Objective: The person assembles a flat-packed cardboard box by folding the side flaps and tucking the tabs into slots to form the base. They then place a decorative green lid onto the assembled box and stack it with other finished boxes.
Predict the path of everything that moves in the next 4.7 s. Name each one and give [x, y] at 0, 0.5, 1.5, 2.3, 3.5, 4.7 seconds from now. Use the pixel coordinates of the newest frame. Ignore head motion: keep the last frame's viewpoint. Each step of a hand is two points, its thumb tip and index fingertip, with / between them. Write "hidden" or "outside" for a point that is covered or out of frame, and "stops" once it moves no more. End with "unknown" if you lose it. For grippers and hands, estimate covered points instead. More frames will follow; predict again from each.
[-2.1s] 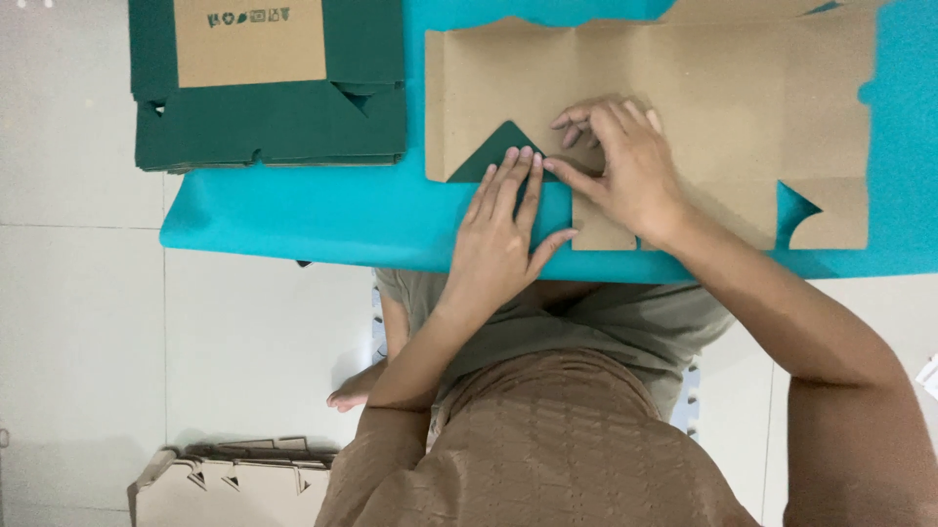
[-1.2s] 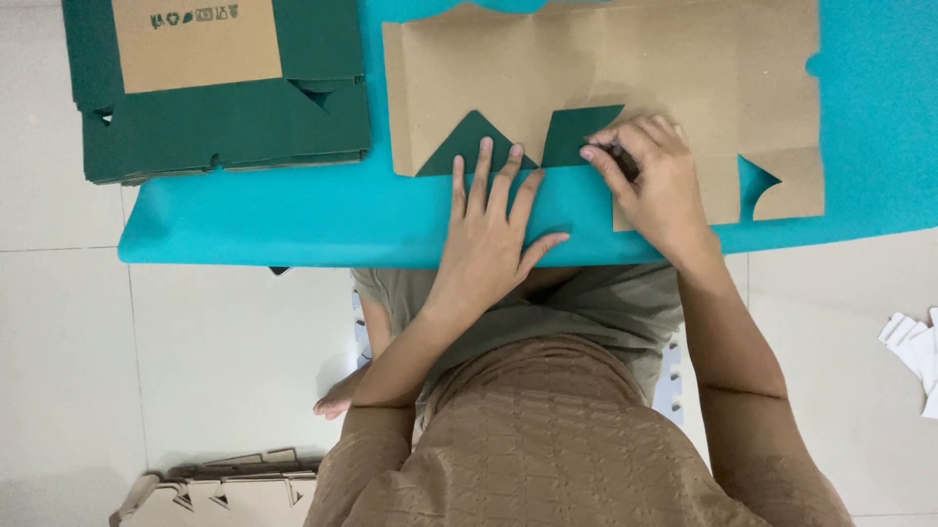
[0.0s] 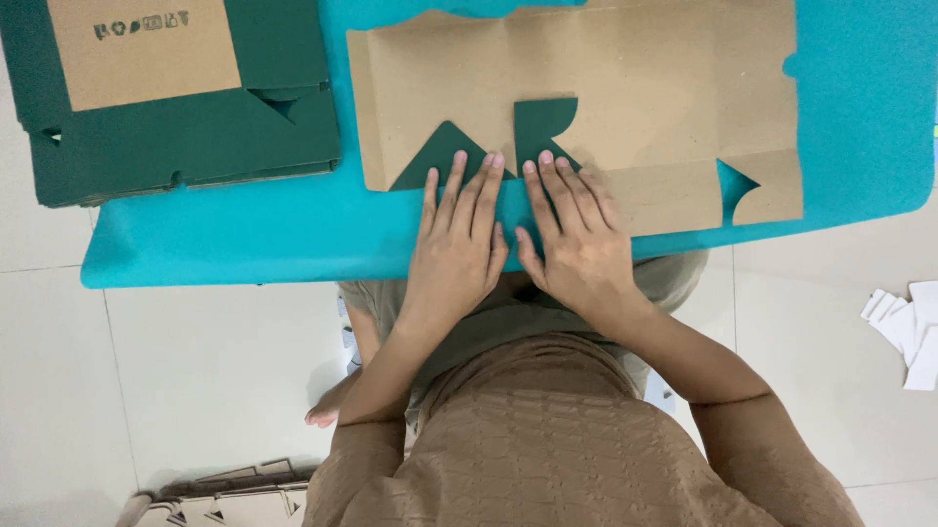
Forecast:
green and brown cardboard box: [579, 105] [574, 107] [567, 100] [556, 100] [556, 98] [555, 91]
left hand: [503, 218]/[501, 158] [551, 227]/[526, 158] [543, 225]/[529, 161] [539, 223]/[527, 160] [541, 220]/[523, 159] [537, 213]/[511, 159]
right hand: [515, 221]/[522, 167] [654, 229]/[661, 160] [625, 191]/[661, 132] [587, 217]/[617, 150] [741, 131]/[805, 73] [776, 135]/[820, 95]

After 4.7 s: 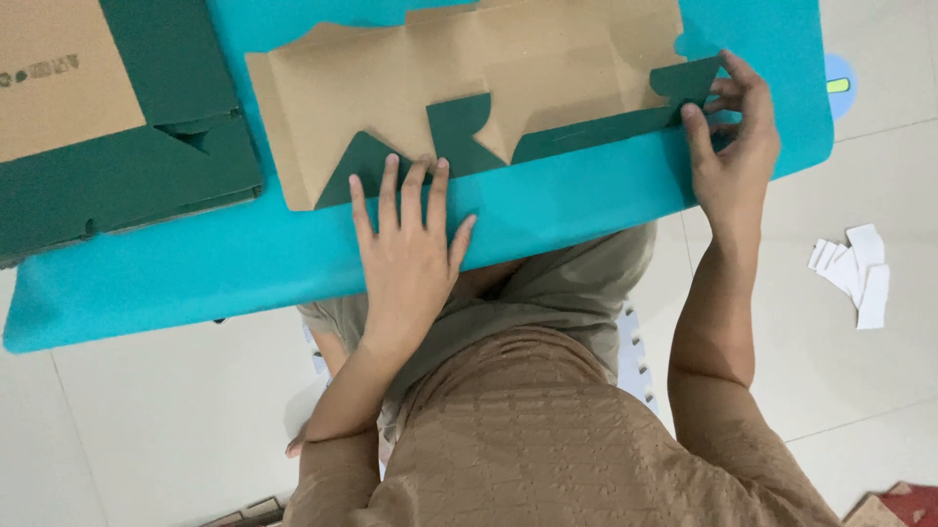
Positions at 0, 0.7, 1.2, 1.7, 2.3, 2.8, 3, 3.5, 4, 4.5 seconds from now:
green and brown cardboard box: [476, 91] [468, 86] [476, 89] [475, 93] [469, 97] [466, 96] [467, 107] stops
left hand: [476, 213]/[442, 163] [536, 163]/[540, 136] [532, 172]/[537, 161] [532, 172]/[541, 163] [536, 168]/[556, 157] [546, 165]/[566, 158] [542, 164]/[561, 158] [550, 186]/[529, 140] [541, 169]/[520, 156] [448, 168]/[406, 142]
right hand: [694, 108]/[725, 66] [687, 143]/[682, 139] [666, 149]/[659, 142] [658, 150]/[653, 146] [614, 154]/[611, 150] [622, 157]/[618, 149] [626, 150]/[619, 143] [652, 147]/[638, 130] [632, 136]/[626, 129] [631, 147]/[610, 142]

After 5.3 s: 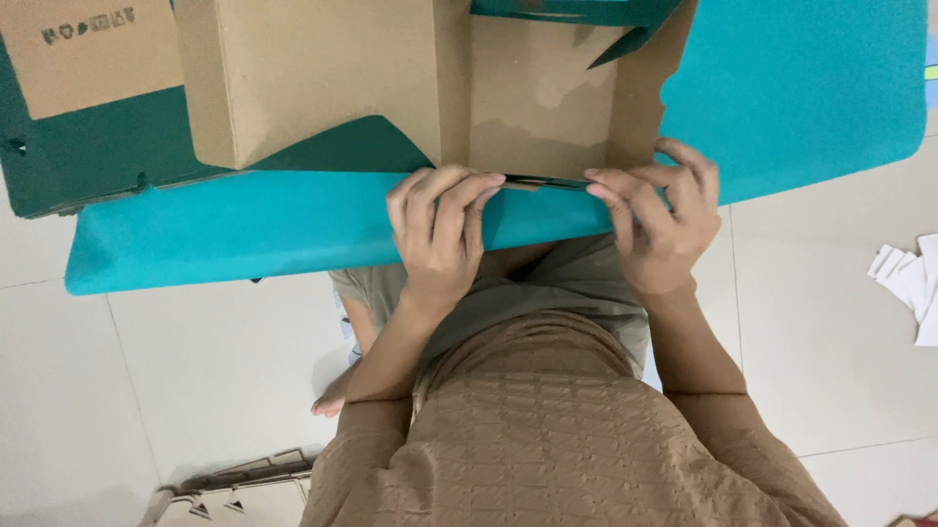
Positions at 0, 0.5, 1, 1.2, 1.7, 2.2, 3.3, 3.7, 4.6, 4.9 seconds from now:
green and brown cardboard box: [462, 85] [441, 94] [459, 91] [462, 90] [469, 86] [452, 70] [583, 75] [605, 72] [627, 71] [627, 69]
left hand: [492, 181]/[494, 178] [485, 182]/[488, 179] [504, 177]/[522, 166] [513, 181]/[534, 161] [522, 193]/[533, 179] [506, 197]/[509, 163] [505, 199]/[490, 185] [535, 170]/[497, 119] [518, 169]/[513, 165] [508, 169]/[539, 166]
right hand: [597, 176]/[597, 172] [579, 173]/[568, 169] [574, 187]/[557, 155] [573, 194]/[568, 142] [673, 116]/[673, 72] [685, 76]/[673, 42] [529, 225]/[543, 213] [572, 191]/[554, 176] [656, 138]/[651, 138] [626, 146]/[620, 144]

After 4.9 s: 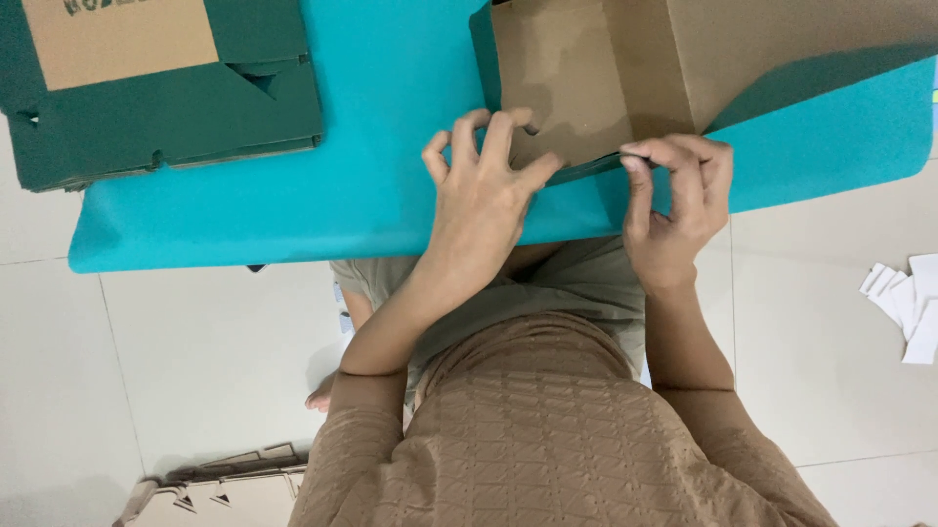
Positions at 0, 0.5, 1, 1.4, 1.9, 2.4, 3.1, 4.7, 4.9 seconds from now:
green and brown cardboard box: [645, 73] [648, 78] [636, 83] [638, 85] [623, 93] [622, 96] [622, 98] hidden [551, 82]
left hand: [520, 168]/[552, 165] [527, 163]/[554, 165] [531, 181]/[495, 116] [472, 199]/[483, 205] [489, 190]/[488, 192] [508, 179]/[516, 178] [543, 195]/[552, 179] unknown
right hand: [641, 149]/[634, 148] [642, 169]/[601, 141] [625, 162]/[602, 147] [631, 145]/[629, 137] [593, 167]/[599, 164] [584, 191]/[584, 180] [573, 202]/[568, 185] unknown

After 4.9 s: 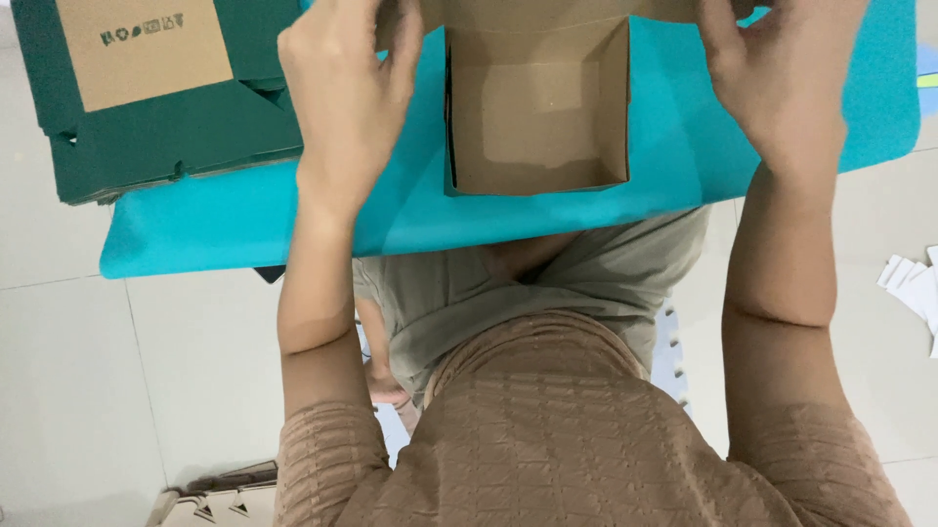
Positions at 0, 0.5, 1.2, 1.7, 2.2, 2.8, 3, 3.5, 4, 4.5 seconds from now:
green and brown cardboard box: [538, 91] [541, 90] [552, 108] [547, 108] [542, 109] [539, 110] [536, 110] [538, 113] stops
left hand: [393, 5]/[399, 14] [425, 20]/outside [384, 164]/[447, 114] [433, 165]/[433, 114] [440, 174]/[437, 125] [486, 218]/[453, 126] [477, 201]/[458, 133] [493, 213]/[463, 141] [497, 203]/[494, 170] [510, 199]/[492, 167]
right hand: outside/[744, 20] [605, 2]/outside [698, 122]/[655, 107] [675, 141]/[646, 107] [664, 162]/[637, 124] [637, 197]/[621, 124] [632, 186]/[611, 134] [638, 190]/[604, 145] [615, 194]/[608, 147] [635, 182]/[613, 142]

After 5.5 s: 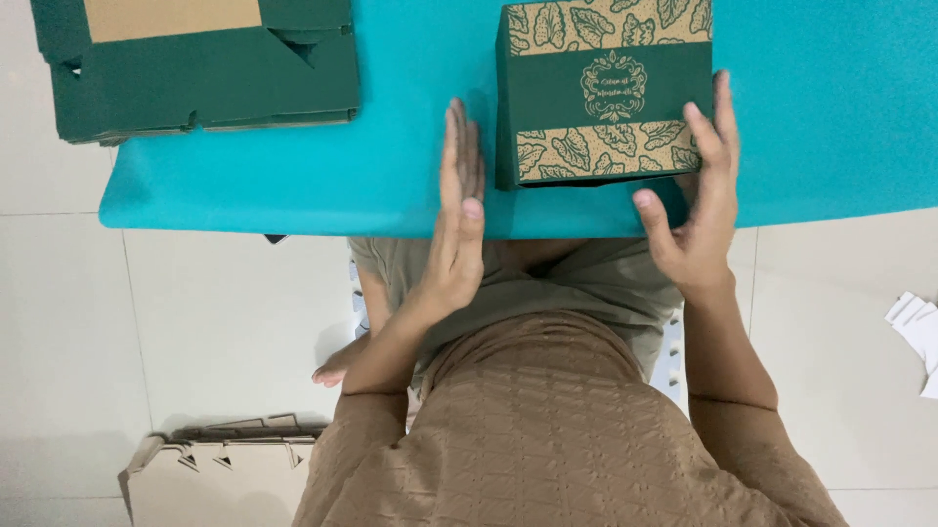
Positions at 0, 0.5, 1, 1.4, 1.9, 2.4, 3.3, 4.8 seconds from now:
green and brown cardboard box: [607, 92] [599, 89] [594, 84] [595, 82] [594, 82] [615, 23] hidden hidden
left hand: [470, 204]/[449, 119] [514, 203]/[485, 114] [542, 185]/[555, 142] [549, 230]/[533, 120] [555, 175]/[520, 87] [525, 157]/[509, 42] unknown
right hand: [644, 192]/[687, 108] [607, 193]/[647, 131] [647, 172]/[653, 136] [645, 229]/[703, 101] [627, 168]/[658, 102] [642, 133]/[710, 56] unknown

